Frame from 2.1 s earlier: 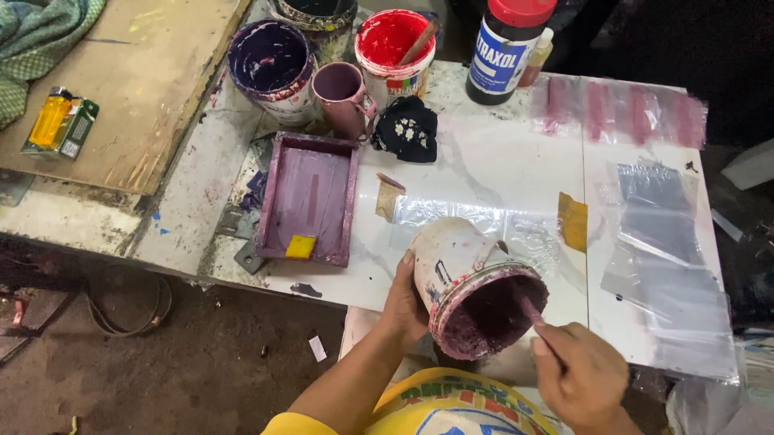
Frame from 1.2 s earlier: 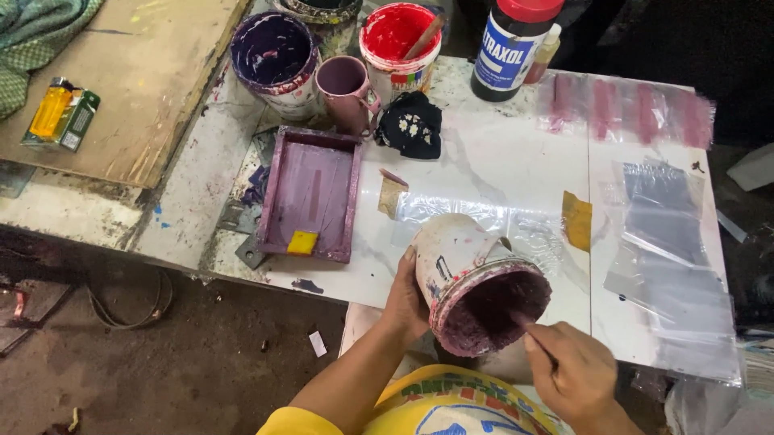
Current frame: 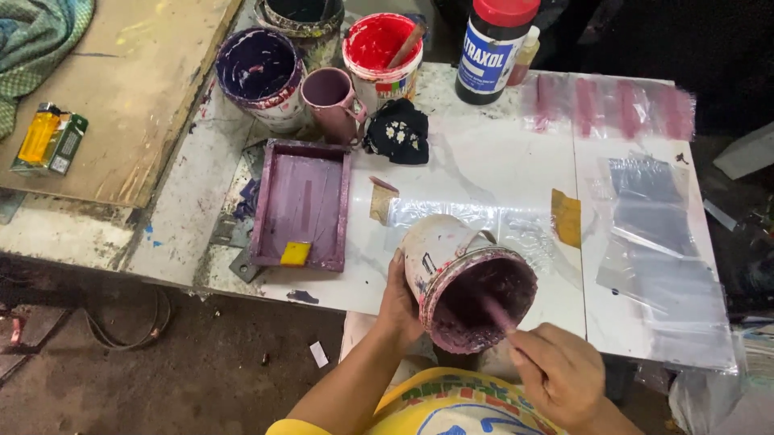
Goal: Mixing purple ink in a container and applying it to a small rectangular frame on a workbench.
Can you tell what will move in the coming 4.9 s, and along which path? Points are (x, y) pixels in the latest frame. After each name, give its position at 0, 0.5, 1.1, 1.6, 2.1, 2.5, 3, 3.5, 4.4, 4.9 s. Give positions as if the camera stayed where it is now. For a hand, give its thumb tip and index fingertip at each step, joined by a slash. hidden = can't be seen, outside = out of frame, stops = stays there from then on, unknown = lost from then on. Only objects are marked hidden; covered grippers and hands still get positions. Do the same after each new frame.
white paint-stained bucket of purple ink: (468, 284) (472, 287) (472, 285) (471, 283) (473, 284) (470, 286) (469, 285) (470, 289) (503, 255) (536, 256)
purple ink-coated stirring stick: (505, 324) (494, 339) (518, 327) (523, 312) (504, 334) (505, 340) (522, 317) (517, 333) (536, 320) (559, 317)
left hand: (400, 250)/(429, 242) (406, 251)/(438, 249) (405, 249)/(440, 249) (403, 248)/(442, 247) (404, 249)/(442, 247) (401, 251)/(441, 244) (402, 249)/(437, 249) (403, 256)/(428, 244) (436, 217)/(479, 209) (473, 214)/(519, 213)
right hand: (518, 351)/(512, 334) (502, 352)/(497, 339) (542, 348)/(533, 334) (531, 349)/(531, 329) (505, 350)/(504, 338) (520, 355)/(509, 339) (526, 350)/(526, 336) (521, 344)/(511, 330) (559, 354)/(549, 337) (566, 337)/(560, 322)

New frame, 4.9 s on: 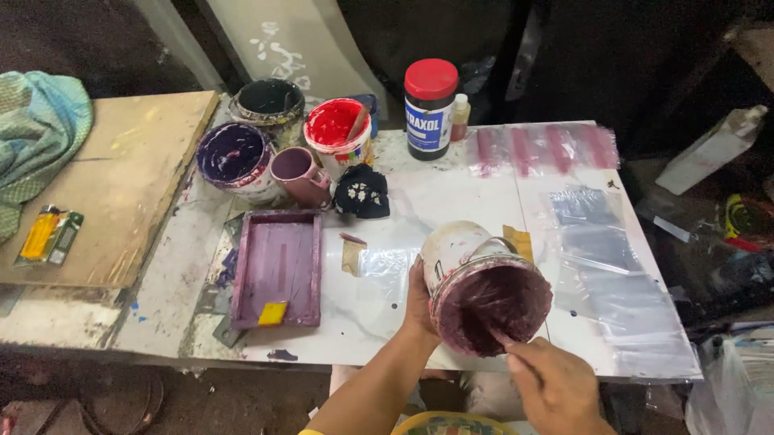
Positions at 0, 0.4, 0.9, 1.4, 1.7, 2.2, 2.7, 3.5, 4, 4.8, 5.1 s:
white paint-stained bucket of purple ink: (485, 289) (478, 304) (488, 295) (488, 298) (493, 299) (499, 286) (488, 286) (486, 276) (480, 252) (485, 261) (487, 271)
purple ink-coated stirring stick: (505, 342) (533, 348) (509, 346) (512, 345) (505, 344) (524, 323) (525, 311) (501, 313) (521, 287) (515, 295) (503, 308)
left hand: (422, 258)/(466, 251) (422, 266)/(463, 263) (426, 263)/(466, 255) (421, 261)/(462, 259) (426, 263)/(467, 265) (432, 244)/(462, 246) (426, 242)/(447, 244) (441, 244)/(474, 245) (431, 219)/(468, 218) (430, 234)/(471, 229) (428, 246)/(468, 243)
right hand: (514, 360)/(508, 347) (536, 366)/(533, 353) (527, 377)/(518, 367) (515, 361)/(508, 345) (510, 357)/(504, 342) (557, 345)/(546, 334) (524, 333)/(523, 322) (506, 332)/(499, 317) (527, 320)/(529, 309) (512, 312)/(511, 296) (507, 320)/(494, 302)

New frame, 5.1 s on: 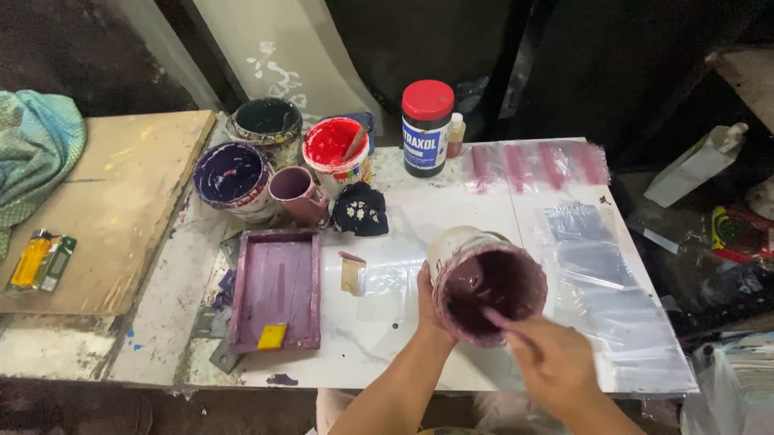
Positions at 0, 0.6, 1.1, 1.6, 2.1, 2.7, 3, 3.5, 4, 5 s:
white paint-stained bucket of purple ink: (486, 286) (483, 295) (476, 295) (471, 288) (438, 293) (445, 301) (427, 313) (384, 309) (383, 303) (432, 295)
purple ink-coated stirring stick: (505, 325) (500, 332) (521, 326) (496, 334) (474, 349) stops
left hand: (428, 262)/(467, 258) (423, 271)/(467, 262) (418, 267)/(457, 259) (411, 263)/(452, 248) (380, 273)/(413, 256) (388, 277)/(416, 270) (362, 291)/(407, 279) (317, 295)/(362, 285) (319, 290)/(360, 280) (370, 275)/(404, 264)
right hand: (510, 336)/(495, 318) (505, 346)/(496, 328) (522, 343)/(519, 333) (505, 352)/(498, 335) (705, 277)/(657, 265) (714, 268)/(674, 277) (558, 231)/(517, 242) (379, 170)/(362, 193) (391, 170)/(383, 188) (645, 245)/(591, 272)

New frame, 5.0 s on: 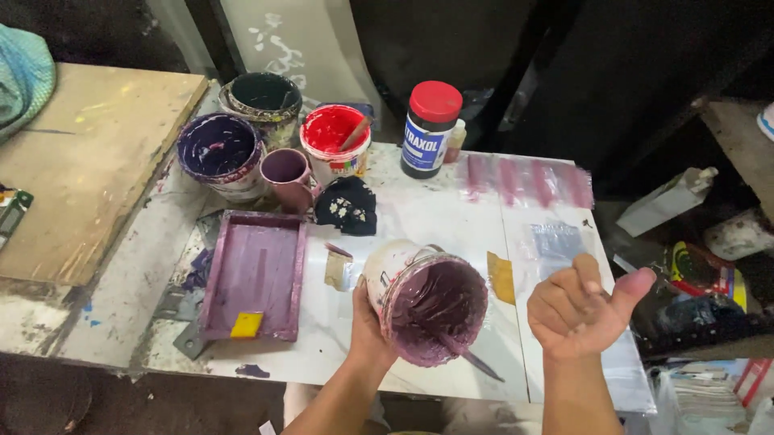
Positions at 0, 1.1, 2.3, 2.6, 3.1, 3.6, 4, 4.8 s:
white paint-stained bucket of purple ink: (424, 301) (457, 302) (463, 304) (462, 305) (460, 305) stops
purple ink-coated stirring stick: (464, 353) (474, 353) (492, 350) (495, 344) (495, 350) (505, 345) (474, 356) (486, 351)
left hand: (365, 275)/(399, 267) (395, 271)/(429, 265) (408, 268)/(436, 262) (403, 267)/(432, 268) (402, 269)/(431, 265) (400, 270)/(428, 273) (400, 274)/(430, 270) (398, 276)/(427, 276)
right hand: (647, 274)/(593, 295) (481, 370)/(474, 353) (517, 365)/(498, 354) (501, 356)/(492, 341) (520, 371)/(504, 353) (504, 359)/(502, 347) (485, 370)/(476, 357) (495, 364)/(488, 351)

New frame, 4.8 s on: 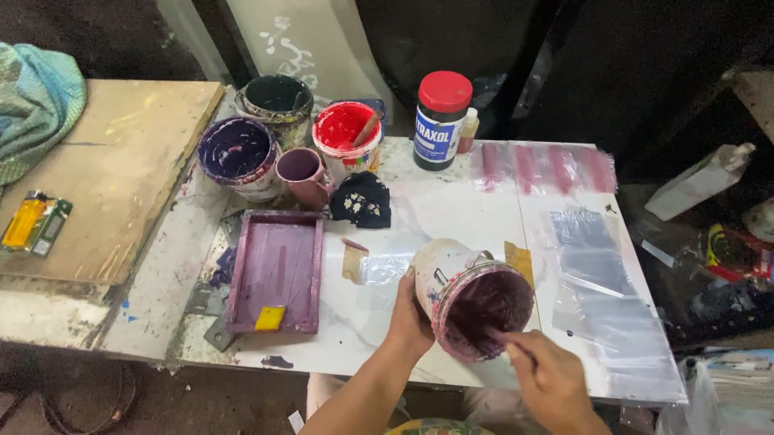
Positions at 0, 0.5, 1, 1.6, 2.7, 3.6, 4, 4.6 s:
white paint-stained bucket of purple ink: (472, 298) (473, 297) (481, 300) (486, 302) (504, 303) (512, 302) (506, 301) (502, 304)
purple ink-coated stirring stick: (502, 338) (502, 342) (518, 338) (540, 337) (527, 349) (537, 346) (527, 353) (544, 346)
left hand: (411, 267)/(441, 266) (418, 273)/(448, 276) (427, 269)/(464, 271) (442, 264)/(478, 267) (454, 265)/(489, 267) (447, 266)/(465, 263) (441, 265)/(467, 269) (442, 267)/(474, 271)
right hand: (511, 351)/(504, 338) (531, 369)/(521, 353) (517, 357)/(516, 338) (552, 366)/(551, 357) (557, 380)/(546, 364) (550, 356)/(548, 343) (534, 366)/(530, 352) (543, 358)/(540, 339)

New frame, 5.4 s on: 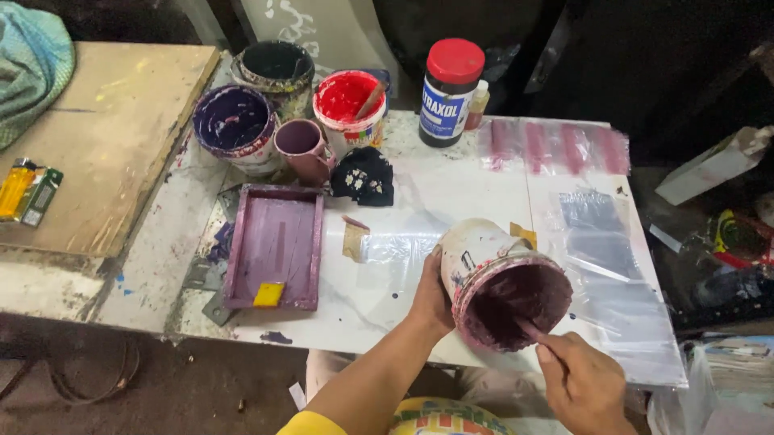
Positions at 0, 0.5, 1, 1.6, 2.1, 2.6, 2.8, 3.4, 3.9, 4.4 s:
purple ink-coated stirring stick: (536, 335) (570, 321) (531, 337) (522, 336) (526, 336) (550, 322) (523, 335) (509, 341) (532, 331) (528, 336)
right hand: (545, 348)/(536, 332) (590, 343)/(585, 325) (550, 353)/(544, 338) (545, 358)/(535, 344) (534, 355)/(530, 342) (554, 357)/(557, 342) (535, 350)/(527, 339) (523, 359)/(513, 344) (531, 349)/(533, 336) (541, 354)/(534, 340)

